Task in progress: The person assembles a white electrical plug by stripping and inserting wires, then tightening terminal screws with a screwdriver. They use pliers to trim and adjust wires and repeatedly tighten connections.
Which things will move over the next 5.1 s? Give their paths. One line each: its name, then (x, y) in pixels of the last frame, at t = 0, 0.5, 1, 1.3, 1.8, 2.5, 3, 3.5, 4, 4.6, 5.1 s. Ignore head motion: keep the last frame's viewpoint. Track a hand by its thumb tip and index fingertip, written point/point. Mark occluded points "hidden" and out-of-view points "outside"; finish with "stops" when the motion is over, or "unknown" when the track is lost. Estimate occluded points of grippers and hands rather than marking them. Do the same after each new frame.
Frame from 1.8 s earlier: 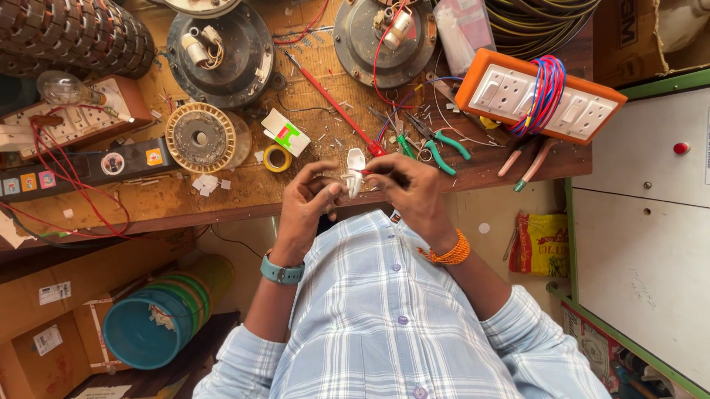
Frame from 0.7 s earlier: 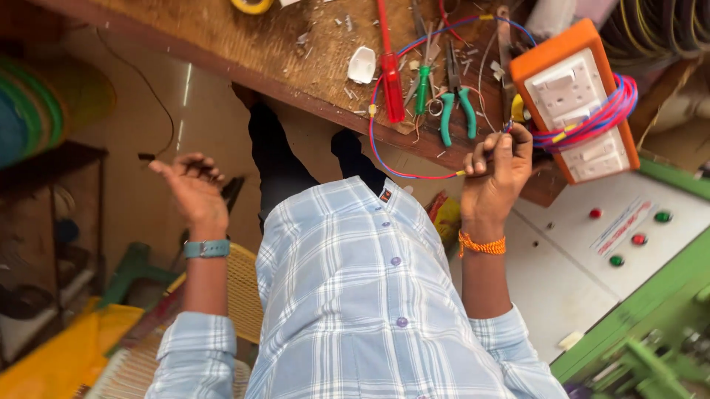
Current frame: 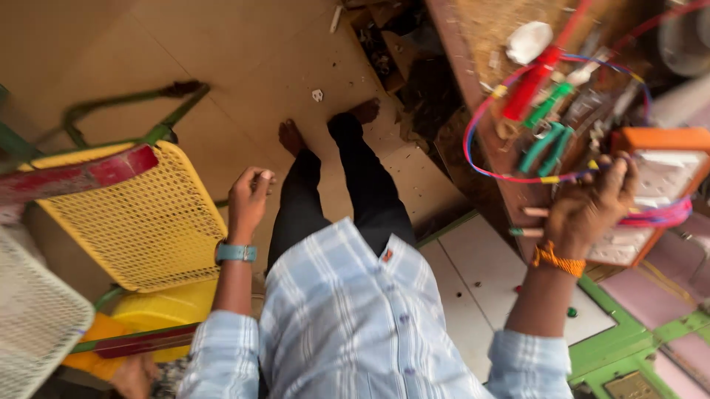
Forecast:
white plug base with pins: (317, 95) (317, 95) (323, 83) (302, 91) outside outside outside outside outside outside outside
red and blue wire lead: (488, 174) (499, 171) (509, 168) (516, 166) (505, 133) outside outside outside outside outside outside
left hand: (275, 159)/(277, 164) (317, 85)/(316, 77) (332, 62)/(326, 47) (288, 75)/(300, 61) outside outside outside outside outside outside outside

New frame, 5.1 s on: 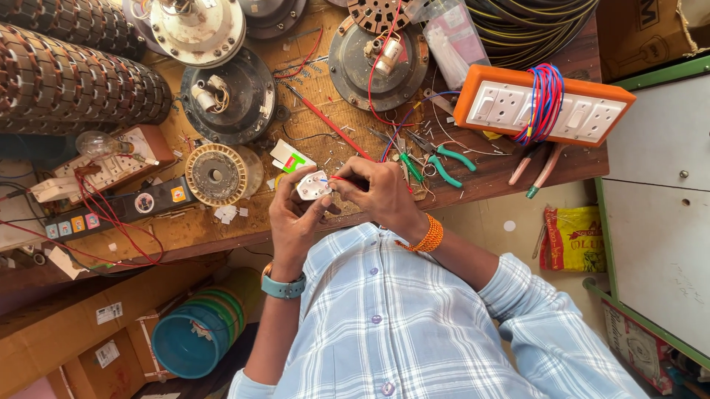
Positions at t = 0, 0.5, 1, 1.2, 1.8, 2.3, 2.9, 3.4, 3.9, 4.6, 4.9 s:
white plug base with pins: (314, 186) (303, 184) (306, 183) (301, 182) (278, 191) (273, 210) (304, 179) (330, 186) (328, 198) (313, 199) (309, 197)
red and blue wire lead: (336, 180) (383, 209) (383, 196) (386, 198) (388, 197) (389, 193) (379, 196) (341, 220) (341, 217) (326, 217) (328, 226)
left hand: (330, 198)/(314, 169) (314, 196)/(308, 168) (318, 195)/(310, 168) (303, 190)/(304, 167) (266, 197)/(275, 184) (272, 203)/(273, 199) (285, 177)/(299, 166) (314, 184)/(322, 182) (316, 196)/(319, 193) (295, 198)/(303, 196) (296, 200)/(301, 178)
right hand: (332, 184)/(339, 180) (357, 172)/(349, 163) (373, 169)/(373, 159) (377, 161)/(374, 151) (376, 165)/(376, 162) (381, 162)/(380, 161) (373, 166)/(369, 153) (349, 199)/(353, 191) (346, 206)/(352, 202) (329, 204)/(335, 201) (328, 199)/(333, 199)

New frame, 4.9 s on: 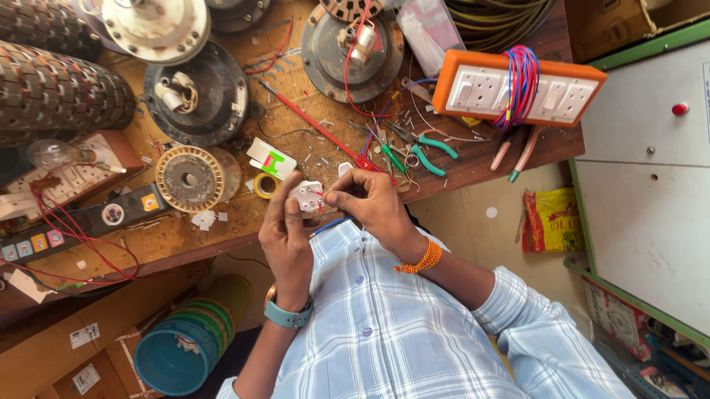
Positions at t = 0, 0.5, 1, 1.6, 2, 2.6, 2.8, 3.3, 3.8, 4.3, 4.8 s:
white plug base with pins: (307, 196) (308, 190) (323, 168) (291, 177) (289, 171) (299, 166) (296, 166) (305, 172) (308, 173) (311, 170) (299, 161)
red and blue wire lead: (328, 224) (336, 212) (366, 187) (302, 192) (303, 183) (347, 198) (348, 202) (349, 212) (345, 204) (344, 205) (344, 199)
left hand: (295, 199)/(297, 177) (321, 204)/(304, 175) (315, 173)/(304, 146) (288, 192)/(280, 164) (289, 183)/(284, 158) (315, 166)/(298, 149) (311, 165)/(297, 152) (324, 171)/(276, 136) (330, 171)/(266, 136) (330, 167)/(264, 133) (316, 161)/(255, 134)
right hand: (327, 196)/(331, 196) (331, 196)/(335, 191) (343, 163)/(347, 153) (295, 178)/(313, 173) (298, 170)/(306, 163) (312, 164)/(316, 112) (314, 161)/(309, 124) (312, 167)/(327, 161) (322, 164)/(327, 159) (319, 164)/(326, 159) (318, 162)/(327, 146)

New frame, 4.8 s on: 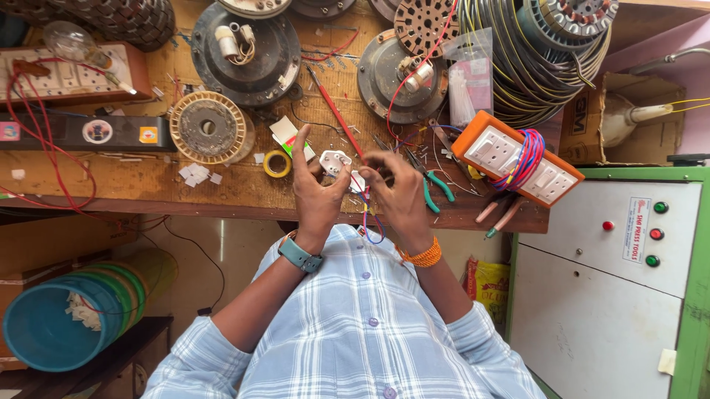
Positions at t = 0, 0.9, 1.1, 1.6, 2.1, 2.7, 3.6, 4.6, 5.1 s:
white plug base with pins: (335, 163) (334, 166) (336, 167) (338, 170) (339, 169) (337, 175) (328, 178) stops
red and blue wire lead: (365, 211) (359, 211) (359, 210) (359, 215) (362, 207) (358, 210) (349, 223) (349, 216) (349, 215)
green-handled screwdriver: (411, 172) (411, 172) (411, 172) (411, 172) hidden hidden (394, 168) (383, 189) (374, 190)
left hand: (349, 168)/(307, 124) (330, 167)/(333, 145) (331, 167)/(337, 148) (344, 175)/(341, 154) (340, 176)/(337, 150) (339, 180)/(341, 166) (331, 181)/(323, 155) (337, 177)/(343, 169) (337, 175)/(345, 168)
right hand: (356, 170)/(365, 159) (350, 175)/(355, 173) (351, 173)/(359, 174) (354, 179)/(362, 177) (356, 175)/(362, 172) (352, 180)/(354, 188) (389, 181)/(399, 163) (373, 201)/(393, 187) (371, 203)/(385, 200)

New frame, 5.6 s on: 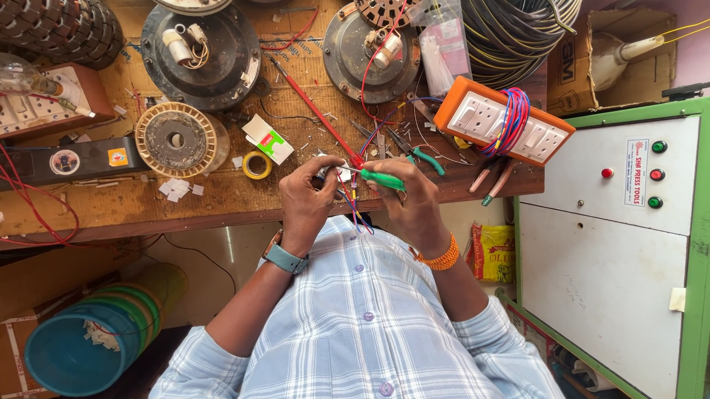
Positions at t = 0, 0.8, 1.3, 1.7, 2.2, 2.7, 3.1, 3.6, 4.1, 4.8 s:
white plug base with pins: (332, 174) (329, 141) (323, 133) (312, 143) (304, 148) (297, 140) (306, 150) (302, 154) (296, 149) (325, 156)
red and blue wire lead: (353, 206) (355, 183) (353, 178) (346, 187) (344, 185) (343, 181) (341, 187) (342, 193) (319, 165) (342, 189)
green-handled screwdriver: (372, 176) (377, 144) (370, 140) (370, 154) (356, 162) (352, 159) (346, 163) (345, 173) (334, 167) (368, 159)
left hand: (336, 168)/(342, 161) (338, 146)/(340, 135) (335, 137)/(336, 123) (323, 149)/(320, 136) (313, 149)/(306, 132) (308, 143)/(299, 127) (313, 154)/(304, 136) (309, 157)/(302, 139) (280, 145)/(294, 132) (311, 161)/(320, 136)
right hand: (369, 182)/(380, 167) (369, 146)/(386, 131) (365, 144)/(382, 127) (362, 157)/(389, 142) (348, 169)/(371, 155) (352, 168)/(364, 154) (360, 178)/(346, 155) (353, 179)/(343, 162) (316, 176)/(336, 160) (347, 167)/(349, 164)

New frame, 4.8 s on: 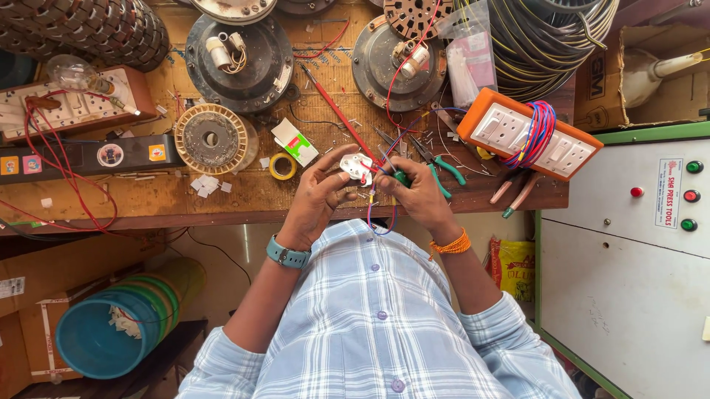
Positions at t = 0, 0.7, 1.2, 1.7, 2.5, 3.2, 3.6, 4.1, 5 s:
white plug base with pins: (356, 168) (355, 175) (356, 169) (357, 175) (372, 161) (383, 156) (381, 156) (369, 178) (354, 182)
red and blue wire lead: (371, 201) (373, 195) (371, 200) (375, 201) (380, 199) (387, 196) (387, 195) (388, 209) (381, 187)
green-handled screwdriver: (397, 173) (418, 165) (417, 155) (396, 171) (405, 184) (415, 184) (415, 181) (401, 189) (394, 195)
left hand: (343, 172)/(352, 149) (334, 156)/(353, 155) (348, 172)/(349, 153) (349, 176)/(350, 154) (364, 174)/(360, 164) (378, 163)/(370, 163) (375, 161)/(365, 176) (385, 190)/(382, 168) (380, 185)/(378, 172)
right hand: (377, 180)/(378, 177) (395, 166)/(392, 159) (402, 149)/(399, 157) (376, 175)/(372, 173) (380, 177)/(383, 173) (391, 175)/(395, 173) (392, 173)/(395, 170) (374, 184)/(377, 181) (367, 188)/(370, 183)

